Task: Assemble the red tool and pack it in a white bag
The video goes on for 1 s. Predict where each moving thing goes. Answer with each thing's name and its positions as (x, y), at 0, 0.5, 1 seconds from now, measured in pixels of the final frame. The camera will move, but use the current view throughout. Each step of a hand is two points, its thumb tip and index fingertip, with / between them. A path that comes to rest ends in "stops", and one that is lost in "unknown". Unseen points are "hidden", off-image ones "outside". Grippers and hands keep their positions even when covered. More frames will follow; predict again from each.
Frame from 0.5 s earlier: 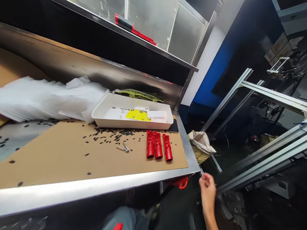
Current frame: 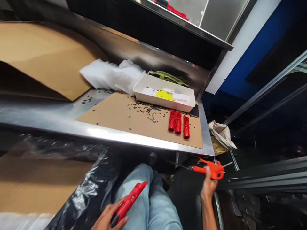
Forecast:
orange air blow gun: (213, 170) (190, 220) (163, 218)
right hand: (208, 164)/(207, 166) outside/(184, 218) outside/(165, 222)

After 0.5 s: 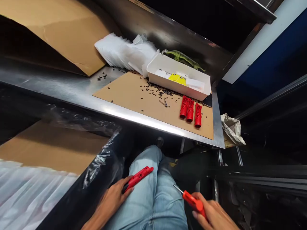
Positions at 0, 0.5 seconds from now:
orange air blow gun: (196, 203) (170, 195)
right hand: (195, 212)/(189, 200) (173, 210)/(170, 199)

